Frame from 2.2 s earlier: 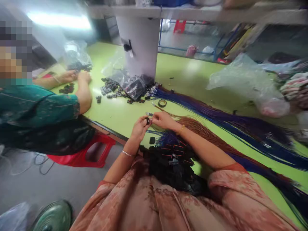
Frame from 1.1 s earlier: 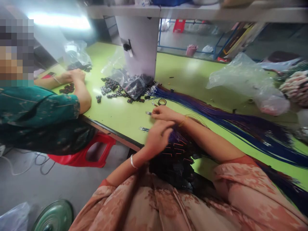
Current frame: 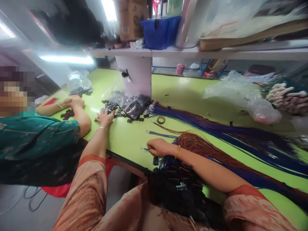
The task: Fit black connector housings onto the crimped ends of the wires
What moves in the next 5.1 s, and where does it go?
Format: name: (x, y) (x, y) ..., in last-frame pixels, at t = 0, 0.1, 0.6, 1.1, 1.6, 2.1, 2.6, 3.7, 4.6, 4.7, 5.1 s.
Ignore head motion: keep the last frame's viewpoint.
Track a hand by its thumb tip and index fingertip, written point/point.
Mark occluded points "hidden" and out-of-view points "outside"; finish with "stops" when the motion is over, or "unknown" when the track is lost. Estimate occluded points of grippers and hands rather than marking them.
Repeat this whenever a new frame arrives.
handful of black connector housings: (111, 112) (111, 113) (135, 124) (134, 127) stops
black connector housing: hidden hidden hidden (136, 133) (143, 142) (145, 144) (146, 147) (148, 141) stops
purple crimped wire: hidden hidden hidden hidden hidden hidden hidden (150, 136) (153, 142) (153, 142) (159, 143)
left hand: (115, 111)/(108, 109) (117, 110)/(112, 109) (131, 120)/(130, 117) (137, 135)/(138, 133) (143, 142)/(143, 138) (145, 144)/(144, 140) (147, 145)/(144, 143) (148, 141)/(145, 139) (152, 142)/(148, 140) stops
right hand: (151, 151)/(151, 150) (152, 150)/(151, 150) (151, 150)/(151, 151) (153, 146)/(154, 148) (151, 147)/(152, 148) (151, 148)/(153, 148) (150, 148)/(151, 149) (153, 137)/(153, 138) (153, 143)/(154, 145) (154, 144)/(154, 145) (160, 130)/(160, 132)

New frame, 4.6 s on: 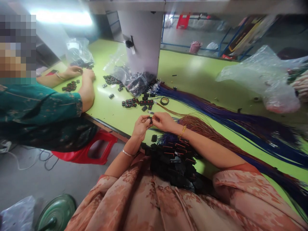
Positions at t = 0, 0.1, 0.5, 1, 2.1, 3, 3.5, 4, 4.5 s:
black connector housing: hidden hidden hidden (144, 108) (144, 108) (144, 108) (145, 108) (140, 114) (145, 119)
purple crimped wire: (153, 119) (153, 119) (159, 121) (160, 123) hidden hidden hidden hidden hidden
brown crimped wire: hidden hidden (159, 105) (162, 105) (155, 117) hidden hidden hidden hidden
blue crimped wire: hidden hidden hidden hidden hidden hidden (147, 129) (149, 115) (149, 119)
left hand: (152, 119)/(148, 117) (151, 119)/(148, 117) (151, 119)/(148, 117) (151, 118)/(148, 116) (151, 118)/(149, 115) (189, 145)/(192, 140) (147, 109)/(147, 108) (141, 113)/(140, 110) (145, 118)/(145, 115)
right hand: (153, 121)/(154, 122) (154, 121)/(154, 123) (161, 109)/(161, 111) (166, 106)/(166, 108) (155, 118)/(158, 119) (154, 121)/(155, 123) (150, 127)/(152, 129) (152, 122)/(151, 123) (150, 120)/(153, 123)

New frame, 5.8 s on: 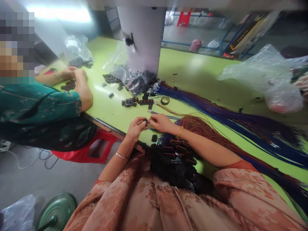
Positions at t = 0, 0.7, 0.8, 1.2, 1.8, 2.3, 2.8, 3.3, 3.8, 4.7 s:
black connector housing: (146, 122) (145, 120) (146, 120) (147, 118) (149, 119) (149, 119) (149, 120) (150, 118) (151, 117) (153, 119)
blue crimped wire: (149, 123) (155, 129) (154, 129) hidden hidden hidden hidden hidden hidden hidden
purple crimped wire: hidden (155, 114) (155, 113) (151, 114) (152, 118) (152, 119) (152, 120) (158, 124) hidden hidden
brown crimped wire: hidden hidden hidden hidden hidden hidden hidden (162, 105) (154, 111) (156, 118)
left hand: (148, 122)/(145, 119) (147, 120)/(145, 117) (147, 119)/(145, 117) (148, 118)/(146, 115) (148, 118)/(148, 115) (150, 119)/(148, 116) (151, 119)/(149, 116) (151, 118)/(150, 115) (151, 117)/(150, 114) (155, 119)/(153, 115)
right hand: (150, 120)/(152, 124) (160, 115)/(159, 114) (160, 114)/(159, 112) (153, 114)/(153, 116) (153, 119)/(154, 121) (151, 119)/(154, 122) (152, 121)/(153, 122) (166, 105)/(166, 106) (155, 110)/(156, 112) (156, 118)/(158, 121)

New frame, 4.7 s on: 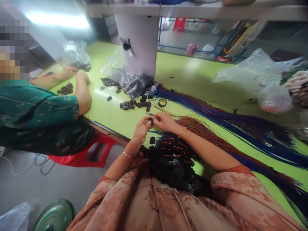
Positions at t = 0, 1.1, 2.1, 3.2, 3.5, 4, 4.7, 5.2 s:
black connector housing: hidden hidden (147, 120) (149, 124) (150, 124) (149, 125) (152, 124) (153, 125)
blue crimped wire: hidden hidden (152, 123) (153, 125) (153, 125) (157, 131) hidden hidden
purple crimped wire: hidden hidden hidden hidden hidden (153, 116) (151, 113) (158, 122)
left hand: (152, 121)/(151, 118) (163, 127)/(168, 124) (148, 122)/(146, 118) (151, 126)/(148, 121) (152, 126)/(148, 122) (153, 127)/(149, 123) (154, 125)/(152, 121) (153, 124)/(152, 121)
right hand: (154, 120)/(156, 123) (147, 130)/(149, 132) (154, 127)/(155, 129) (154, 125)/(159, 129) (153, 125)/(157, 129) (155, 121)/(155, 123) (153, 113)/(153, 115) (159, 123)/(160, 126)

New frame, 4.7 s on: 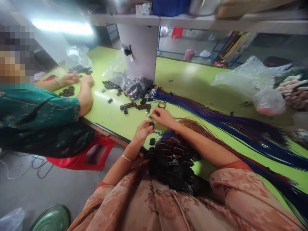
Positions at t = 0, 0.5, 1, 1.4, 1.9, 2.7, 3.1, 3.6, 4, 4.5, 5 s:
purple crimped wire: (151, 115) (157, 124) (157, 126) (156, 126) (155, 126) hidden hidden hidden hidden hidden hidden
brown crimped wire: hidden hidden hidden hidden hidden (164, 112) (163, 111) (153, 109) (156, 122) (155, 124) (156, 126)
right hand: (153, 115)/(153, 117) (158, 124)/(160, 128) (157, 126)/(159, 129) (156, 126)/(158, 129) (155, 125)/(156, 127) (167, 110)/(167, 111) (166, 111)/(166, 112) (155, 108)/(155, 111) (157, 122)/(159, 125) (157, 124)/(160, 128) (157, 126)/(157, 128)

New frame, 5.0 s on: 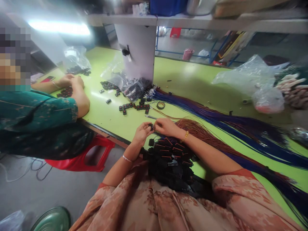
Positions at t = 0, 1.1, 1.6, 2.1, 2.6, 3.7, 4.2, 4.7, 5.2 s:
black connector housing: hidden (124, 112) (130, 114) (143, 124) (145, 126) (144, 125) (146, 125) stops
blue crimped wire: hidden (145, 130) (146, 129) (147, 125) (148, 127) (154, 132) hidden hidden hidden
purple crimped wire: hidden hidden hidden hidden hidden (150, 118) (150, 122) (150, 124) (150, 125)
left hand: (153, 127)/(151, 124) (134, 117)/(135, 115) (133, 117)/(132, 111) (143, 124)/(144, 120) (146, 125)/(145, 122) stops
right hand: (156, 127)/(156, 129) (150, 128)/(149, 128) (148, 127)/(149, 128) (149, 128)/(150, 128) (149, 129)/(150, 130) (153, 117)/(152, 118) (151, 124)/(151, 125) stops

